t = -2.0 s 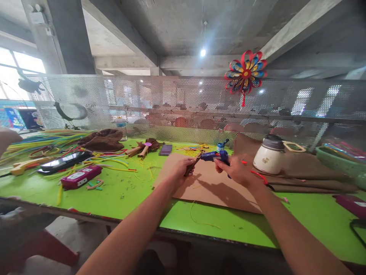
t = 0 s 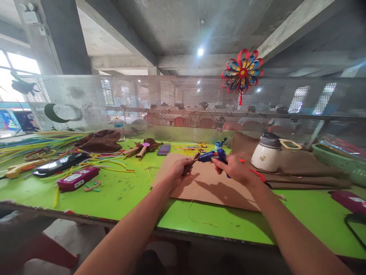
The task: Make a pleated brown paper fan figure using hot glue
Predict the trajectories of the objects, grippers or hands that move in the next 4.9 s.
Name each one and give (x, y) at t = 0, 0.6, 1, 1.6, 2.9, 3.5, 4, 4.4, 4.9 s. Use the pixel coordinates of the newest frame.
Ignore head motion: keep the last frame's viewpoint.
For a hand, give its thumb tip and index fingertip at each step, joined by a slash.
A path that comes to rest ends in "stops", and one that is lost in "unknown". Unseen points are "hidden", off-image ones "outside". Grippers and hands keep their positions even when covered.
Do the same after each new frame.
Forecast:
pleated brown paper fan: (191, 163) (191, 163) (198, 164) (202, 167) (204, 171) (201, 170) stops
blue hot glue gun: (214, 157) (216, 161) (213, 173) stops
left hand: (192, 161)/(192, 163) (192, 160)/(192, 163) (201, 164)/(200, 169) (206, 167)/(203, 174) (208, 169)/(204, 179) (204, 163)/(207, 178) (207, 171)/(206, 177) (206, 171)/(206, 176) (203, 171)/(207, 174)
right hand: (214, 160)/(219, 170) (214, 167)/(216, 164) (209, 158)/(211, 148) (209, 162)/(210, 150) (206, 167)/(205, 155) (208, 166)/(206, 156) (208, 161)/(207, 154) (208, 164)/(208, 154) (210, 158)/(208, 156)

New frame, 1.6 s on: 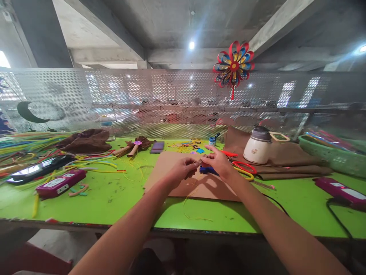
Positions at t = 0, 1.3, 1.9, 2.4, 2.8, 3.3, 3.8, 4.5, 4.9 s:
pleated brown paper fan: (196, 163) (197, 168) (195, 167) (197, 164) (197, 166) (196, 165) (186, 153) (190, 146) (188, 149)
left hand: (200, 163)/(197, 171) (202, 166)/(197, 176) (197, 160)/(201, 174) (201, 168)/(200, 174) (200, 168)/(200, 172) (197, 168)/(200, 170) (186, 153)/(191, 154) (182, 150)/(183, 143) (190, 154)/(192, 149)
right hand: (202, 158)/(204, 146) (199, 163)/(198, 151) (201, 162)/(199, 152) (201, 158)/(200, 151) (201, 161)/(201, 151) (203, 155)/(202, 152) (198, 158)/(195, 164) (195, 162)/(194, 167) (194, 165)/(195, 170)

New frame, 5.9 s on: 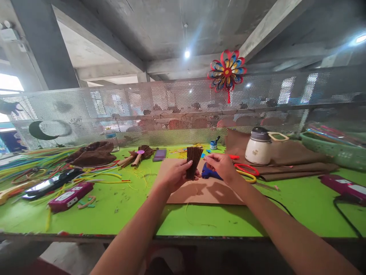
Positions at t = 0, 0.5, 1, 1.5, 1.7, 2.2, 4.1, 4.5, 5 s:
pleated brown paper fan: (193, 161) (197, 170) (193, 167) (195, 160) (195, 161) (193, 160) (195, 166) (197, 166) (200, 168)
left hand: (193, 163)/(197, 166) (196, 168)/(198, 176) (183, 155)/(193, 165) (184, 155)/(185, 150) (189, 160)/(189, 152) (192, 158)/(197, 159) unknown
right hand: (205, 158)/(204, 161) (209, 173)/(195, 156) (204, 170)/(199, 169) (203, 165)/(202, 163) (200, 166)/(199, 165) (198, 168)/(199, 166) (193, 173)/(192, 178) (198, 174)/(199, 177) (205, 160)/(206, 158)

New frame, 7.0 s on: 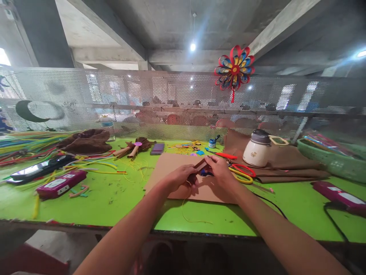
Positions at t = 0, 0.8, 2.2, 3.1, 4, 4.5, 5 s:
pleated brown paper fan: (198, 166) (179, 153) (175, 150) (164, 152) (166, 150) (166, 150) (171, 153)
blue hot glue gun: (205, 172) hidden (214, 148) (199, 168) stops
thin yellow string: hidden hidden (185, 144) hidden (192, 128) (203, 127) (191, 131)
left hand: (199, 171)/(202, 179) (180, 157)/(183, 158) (175, 154)/(178, 155) (166, 154)/(169, 154) (167, 153)/(170, 153) (168, 154)/(170, 154) (172, 158)/(175, 158)

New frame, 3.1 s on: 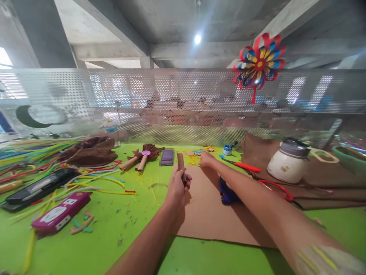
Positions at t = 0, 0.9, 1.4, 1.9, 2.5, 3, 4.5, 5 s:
pleated brown paper fan: (181, 167) (183, 166) (183, 166) (190, 169) (202, 177) (206, 178) (202, 175) (201, 181)
thin yellow string: hidden (214, 138) (229, 138) (215, 143) (198, 182) (211, 238) (209, 222) (209, 223)
left hand: (184, 171)/(186, 170) (186, 170)/(188, 169) (186, 170)/(188, 169) (191, 175)/(195, 175) (203, 183)/(208, 184) (208, 184)/(212, 187) (204, 179)/(207, 183) (204, 178)/(208, 182)

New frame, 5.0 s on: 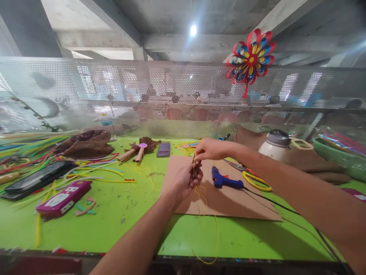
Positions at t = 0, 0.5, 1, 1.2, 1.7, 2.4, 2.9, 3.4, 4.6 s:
pleated brown paper fan: (194, 167) (204, 164) (203, 162) (191, 154) (189, 154) (190, 159) (188, 160) (199, 166) (204, 164)
blue hot glue gun: (223, 181) (223, 181) (223, 181) (223, 181) (223, 181) (219, 178) (225, 180) (231, 160) (233, 158)
thin yellow string: (200, 199) (202, 196) (199, 193) (195, 190) (195, 191) (188, 199) (185, 206) (187, 207) (193, 202)
left hand: (197, 165)/(201, 168) (202, 167)/(209, 171) (202, 165)/(208, 169) (193, 157)/(198, 161) (191, 158)/(195, 159) (191, 162)/(195, 164) (188, 162)/(192, 164) (201, 167)/(203, 170) (205, 169)/(207, 172)
right hand: (198, 159)/(199, 163) (216, 149)/(221, 154) (210, 150)/(212, 157) (202, 154)/(202, 161) (201, 191)/(200, 187) (223, 172)/(219, 173) (232, 183)/(226, 179) (233, 161)/(226, 168) (235, 158)/(229, 165)

